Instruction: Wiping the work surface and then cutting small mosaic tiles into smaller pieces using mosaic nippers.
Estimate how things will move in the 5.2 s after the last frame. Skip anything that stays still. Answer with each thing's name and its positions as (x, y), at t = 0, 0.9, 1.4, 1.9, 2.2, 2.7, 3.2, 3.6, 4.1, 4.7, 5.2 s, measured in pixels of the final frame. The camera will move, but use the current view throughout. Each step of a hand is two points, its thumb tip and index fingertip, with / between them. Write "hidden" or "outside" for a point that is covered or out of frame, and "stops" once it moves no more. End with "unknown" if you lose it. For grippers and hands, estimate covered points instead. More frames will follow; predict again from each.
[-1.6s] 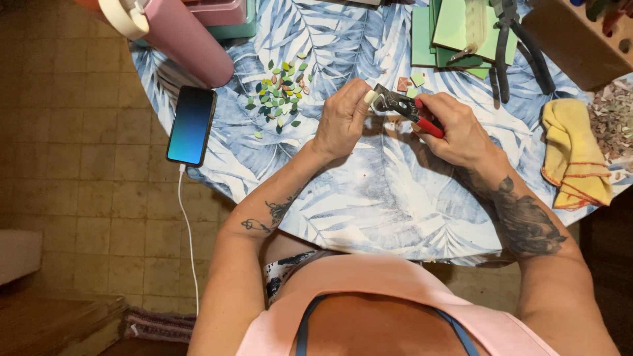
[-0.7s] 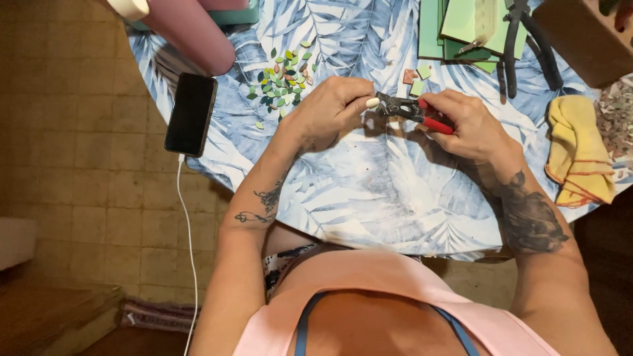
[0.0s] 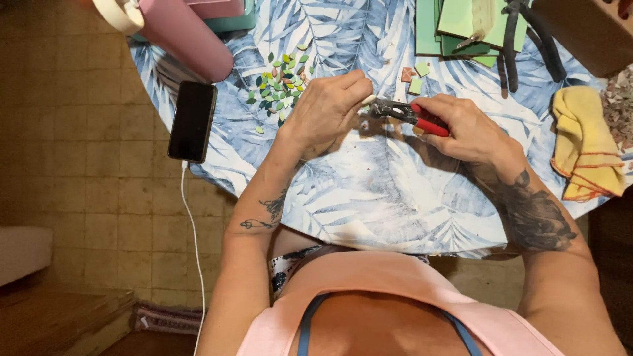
left hand: (369, 98)/(366, 99) (370, 99)/(367, 101) (358, 85)/(360, 98) (372, 89)/(369, 100) (373, 91)/(372, 102) (369, 88)/(371, 97) (371, 88)/(368, 99) (370, 86)/(369, 102) (369, 85)/(366, 100) (371, 92)/(370, 101) (365, 86)/(371, 97)
right hand: (424, 138)/(413, 103) (422, 139)/(410, 101) (428, 133)/(415, 99) (431, 129)/(420, 94) (433, 127)/(423, 97) (431, 123)/(424, 98) (427, 128)/(421, 92) (427, 125)/(421, 102) (425, 128)/(417, 95) stops

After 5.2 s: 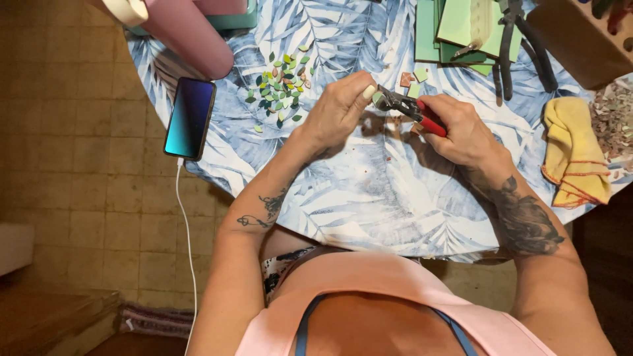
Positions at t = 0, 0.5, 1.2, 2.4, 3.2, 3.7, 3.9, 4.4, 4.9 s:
red-handled mosaic nippers: (410, 109) (409, 107) (411, 108) (411, 108) (410, 109) (409, 110) (411, 107) (428, 89) (447, 82)
left hand: (368, 90)/(373, 101) (374, 93)/(374, 103) (371, 91)/(371, 103) (371, 92)/(374, 102) (374, 93)/(376, 106) (376, 90)/(376, 105) (373, 88)/(376, 103) (374, 87)/(384, 99) (345, 91)/(353, 84)
right hand: (426, 133)/(418, 102) (425, 133)/(419, 100) (426, 129)/(418, 104) (427, 132)/(418, 101) (427, 133)/(421, 100) (426, 128)/(421, 113) (425, 129)/(420, 99) (431, 120)/(431, 89) (440, 99)/(441, 95)

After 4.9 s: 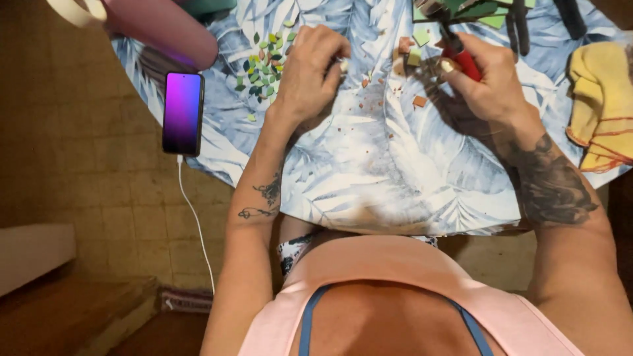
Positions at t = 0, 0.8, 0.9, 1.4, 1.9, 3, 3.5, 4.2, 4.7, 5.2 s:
red-handled mosaic nippers: (450, 42) (454, 28) (451, 31) (453, 30) (449, 25) (476, 23) (481, 32) (492, 49) (511, 12) (511, 3)
small light green tile piece: hidden hidden hidden hidden hidden (341, 50) (239, 103) stops
small green tile with terracotta back: (419, 101) (419, 101) (419, 101) (419, 101) (419, 101) (419, 101) (419, 101) (419, 101) (406, 82) (392, 61)
left hand: (334, 66)/(341, 59) (333, 38)/(337, 37) (325, 31)/(327, 30) (326, 37)/(332, 19) (330, 34)/(332, 21) (344, 52)/(342, 42) (237, 106)/(233, 101) (378, 165)/(347, 123) (433, 113)/(414, 88) (402, 80)/(407, 74)
right hand: (442, 64)/(445, 57) (442, 57)/(438, 49) (440, 59)/(439, 49) (443, 58)/(441, 46) (443, 60)/(442, 44) (460, 55)/(453, 45) (457, 55)/(450, 46) (485, 39)/(470, 53) (490, 40)/(474, 30) (491, 23)/(471, 30)

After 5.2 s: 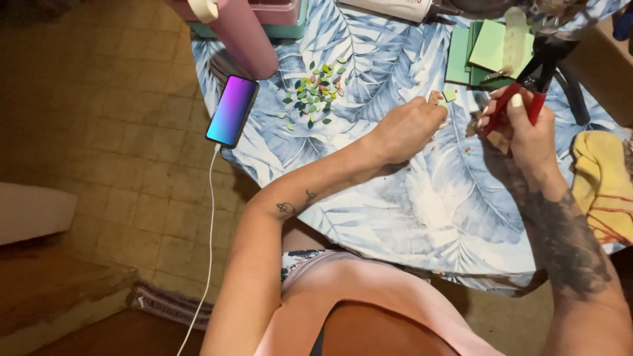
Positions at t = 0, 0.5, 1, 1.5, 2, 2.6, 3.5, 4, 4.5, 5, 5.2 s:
red-handled mosaic nippers: (529, 84) (475, 80) (469, 97) (462, 99) (445, 108) (445, 110) (453, 126) (452, 119) (450, 118) stops
small green tile with terracotta back: (423, 109) (414, 88) (409, 81) (407, 78) (412, 83) (412, 86) (418, 109) (414, 97) stops
left hand: (429, 127)/(434, 122) (408, 94)/(409, 88) (405, 85)/(410, 78) (402, 83)/(408, 73) (406, 86)/(411, 79) (405, 87)/(410, 79) (410, 108)/(407, 117) (410, 100)/(409, 105) (404, 99)/(403, 107) (400, 101)/(399, 108) (409, 102)/(402, 107)
right hand: (511, 95)/(494, 98) (465, 91)/(453, 106) (452, 117)/(463, 122) (462, 124)/(466, 125) (457, 133)/(460, 104) (452, 131)/(456, 108) (469, 140)/(468, 124) (468, 142)/(464, 114) (461, 138)/(460, 110) (458, 141)/(460, 115) (460, 141)/(460, 117)

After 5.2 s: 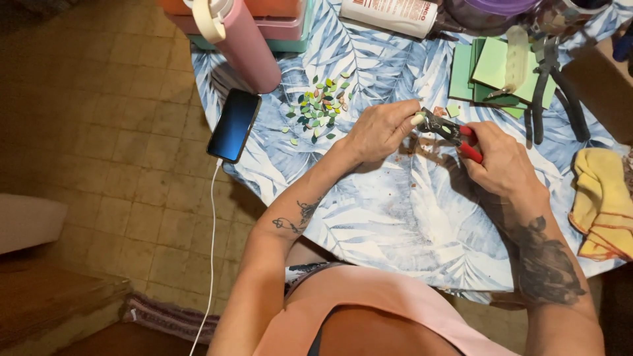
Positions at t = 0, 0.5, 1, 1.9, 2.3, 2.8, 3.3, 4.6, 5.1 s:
small green tile with terracotta back: (421, 117) (419, 116) (418, 115) (418, 119) (417, 125) (422, 118) (422, 121) (420, 128) (418, 129)
left hand: (418, 119)/(410, 122) (414, 117)/(411, 124) (412, 115)/(414, 121) (415, 118)/(407, 130) (412, 124)/(400, 132) (417, 118)/(415, 125) (417, 119)/(415, 128) (416, 127)/(408, 134) (415, 127)/(408, 135)

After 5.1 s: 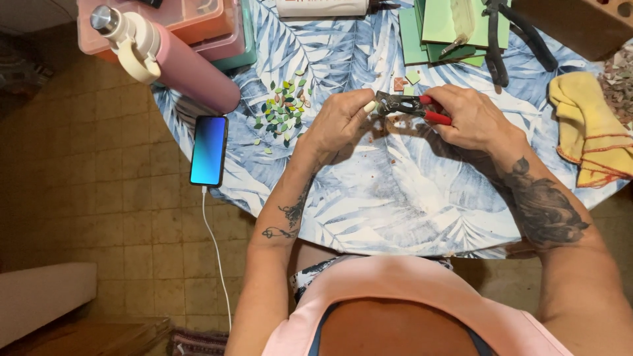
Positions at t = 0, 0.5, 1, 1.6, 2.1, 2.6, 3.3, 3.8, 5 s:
red-handled mosaic nippers: (413, 106) (414, 103) (417, 96) (419, 102) (418, 104) (421, 104) (423, 102) (425, 90) (409, 104)
small green tile with terracotta back: (376, 105) (373, 102) (371, 89) (403, 117) (403, 112) (406, 117) (410, 118) (369, 84) (372, 94)
left hand: (372, 104)/(369, 113) (371, 102)/(369, 112) (366, 88)/(373, 102) (399, 122)/(409, 121) (396, 109)/(405, 120) (400, 117)/(406, 124) (401, 120)/(409, 129) (365, 90)/(365, 104) (367, 90)/(367, 104)
right hand: (433, 127)/(425, 98) (433, 121)/(428, 102) (433, 115)/(428, 93) (401, 116)/(413, 93) (414, 113)/(411, 97) (413, 115)/(413, 102) (404, 126)/(415, 103) (433, 113)/(429, 91) (429, 128)/(422, 98)

